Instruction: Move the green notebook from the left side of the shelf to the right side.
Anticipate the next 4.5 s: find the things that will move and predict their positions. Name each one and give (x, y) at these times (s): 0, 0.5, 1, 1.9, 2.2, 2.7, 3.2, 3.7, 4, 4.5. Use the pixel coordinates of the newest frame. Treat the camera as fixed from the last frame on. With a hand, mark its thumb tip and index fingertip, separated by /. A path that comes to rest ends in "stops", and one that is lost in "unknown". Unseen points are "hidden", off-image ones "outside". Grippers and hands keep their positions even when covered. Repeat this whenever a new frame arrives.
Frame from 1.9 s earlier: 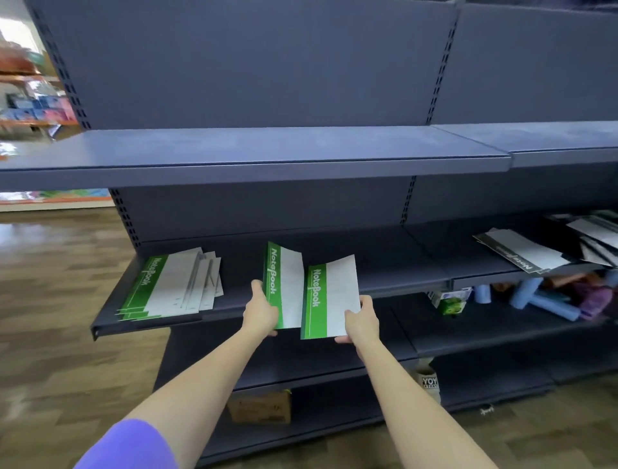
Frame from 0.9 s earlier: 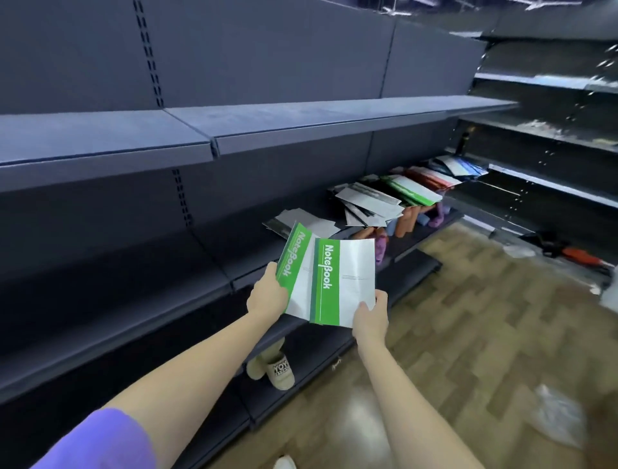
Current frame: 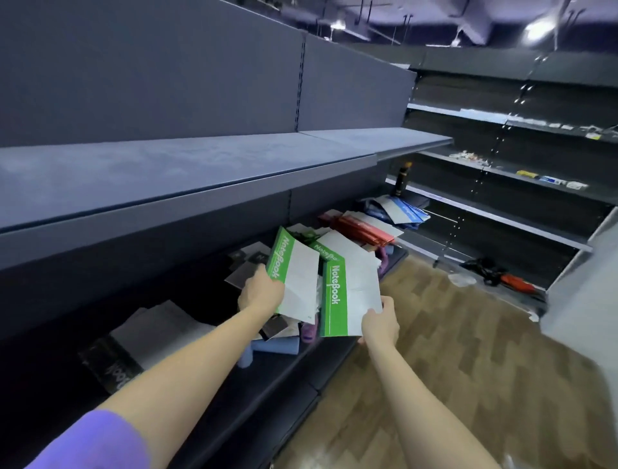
green and white notebook: (294, 276) (290, 250) (319, 251) (339, 251) stops
green and white notebook: (350, 295) (344, 251) (351, 245) hidden hidden hidden hidden hidden hidden hidden
left hand: (271, 283)/(267, 274) (286, 249)/(280, 248) (316, 253)/(308, 252) (321, 267)/(311, 262) (273, 313)/(262, 311) outside outside unknown
right hand: (377, 319)/(373, 304) (367, 256)/(370, 247) (367, 254)/(363, 250) (332, 257)/(327, 255) (296, 286)/(288, 283) (198, 457)/(182, 440) outside unknown

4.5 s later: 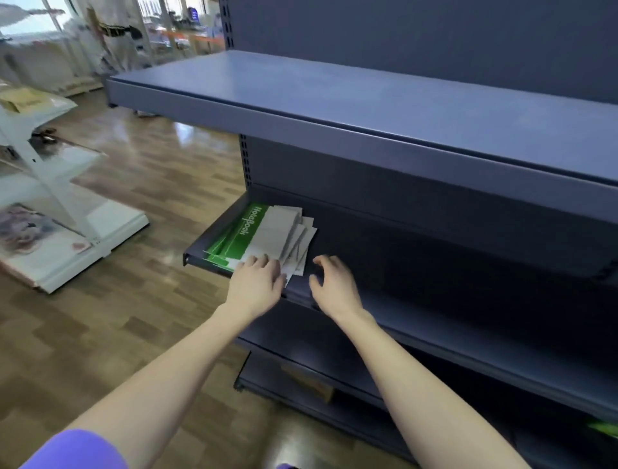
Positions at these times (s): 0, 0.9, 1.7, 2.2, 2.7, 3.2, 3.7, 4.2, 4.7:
green and white notebook: hidden (282, 247) (291, 257) (336, 280) (533, 384) outside outside outside outside
green and white notebook: (257, 233) (344, 258) (352, 269) (393, 293) outside outside outside hidden outside
left hand: (281, 278)/(271, 282) (290, 277)/(284, 276) (309, 284)/(264, 249) (307, 277)/(307, 254) (482, 364)/(485, 349) outside outside outside outside
right hand: (314, 276)/(315, 262) (342, 277)/(360, 274) (344, 292)/(387, 290) (425, 319)/(422, 310) outside outside unknown

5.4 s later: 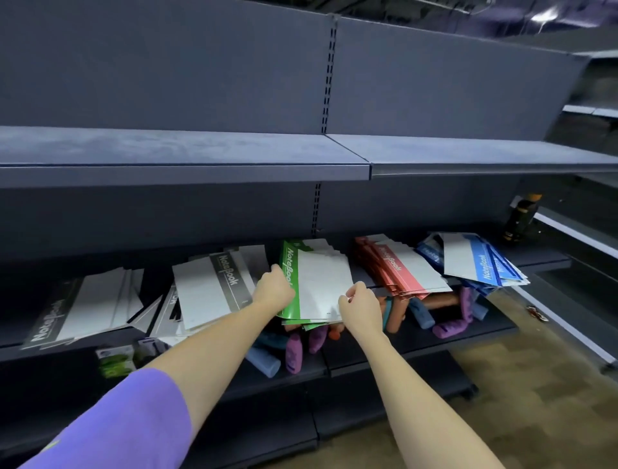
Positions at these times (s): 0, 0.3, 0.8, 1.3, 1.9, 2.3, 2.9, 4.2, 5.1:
left hand: (282, 288)/(275, 278) (287, 290)/(278, 275) (113, 294)/(113, 272) outside outside outside outside outside outside
right hand: (345, 298)/(348, 296) (333, 298)/(333, 294) (158, 300)/(161, 288) outside outside outside outside outside outside

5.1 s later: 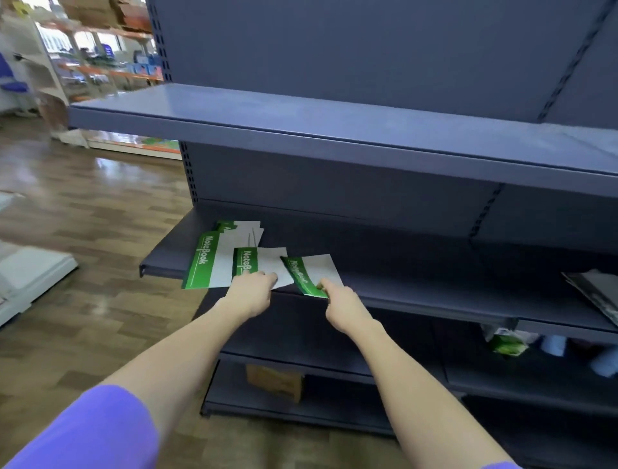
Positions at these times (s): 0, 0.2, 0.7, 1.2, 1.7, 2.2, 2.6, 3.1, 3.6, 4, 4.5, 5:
green and white notebook: (262, 267) (331, 275) outside outside outside outside outside outside stops
green and white notebook: (313, 274) (385, 289) outside outside outside outside hidden hidden hidden hidden hidden hidden
left hand: (260, 289)/(268, 285) (318, 297)/(333, 288) outside outside outside outside outside outside outside (559, 353)/(526, 319) (379, 311)/(356, 287) (272, 289)/(254, 270)
right hand: (341, 305)/(318, 286) (428, 333)/(398, 300) outside outside outside outside outside outside outside (595, 362)/(571, 323) (407, 305)/(394, 278) (324, 274)/(319, 252)

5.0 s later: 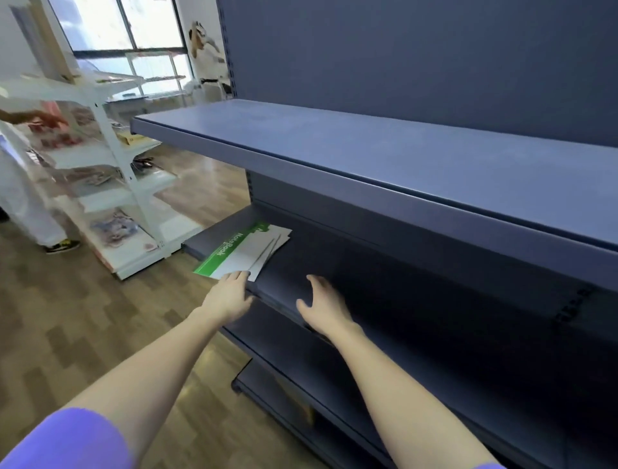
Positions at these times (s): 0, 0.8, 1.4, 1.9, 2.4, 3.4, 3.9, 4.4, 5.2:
green and white notebook: (235, 254) (221, 246) (249, 266) (300, 300) (469, 440) hidden hidden hidden hidden
green and white notebook: hidden (246, 251) (283, 281) (340, 331) outside hidden hidden hidden hidden
left hand: (251, 295)/(246, 273) (219, 263)/(225, 258) (247, 286)/(253, 278) (288, 327)/(299, 321) (448, 467)/outside unknown
right hand: (298, 298)/(310, 274) (236, 286)/(243, 262) (282, 316)/(284, 293) (358, 393)/(348, 346) outside unknown

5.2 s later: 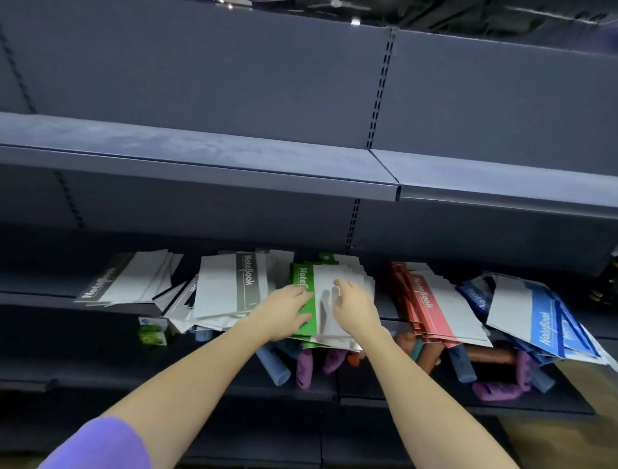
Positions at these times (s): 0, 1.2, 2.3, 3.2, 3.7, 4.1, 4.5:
left hand: (311, 312)/(311, 288) outside outside outside outside outside outside
right hand: (340, 295)/(338, 280) outside outside outside outside outside outside

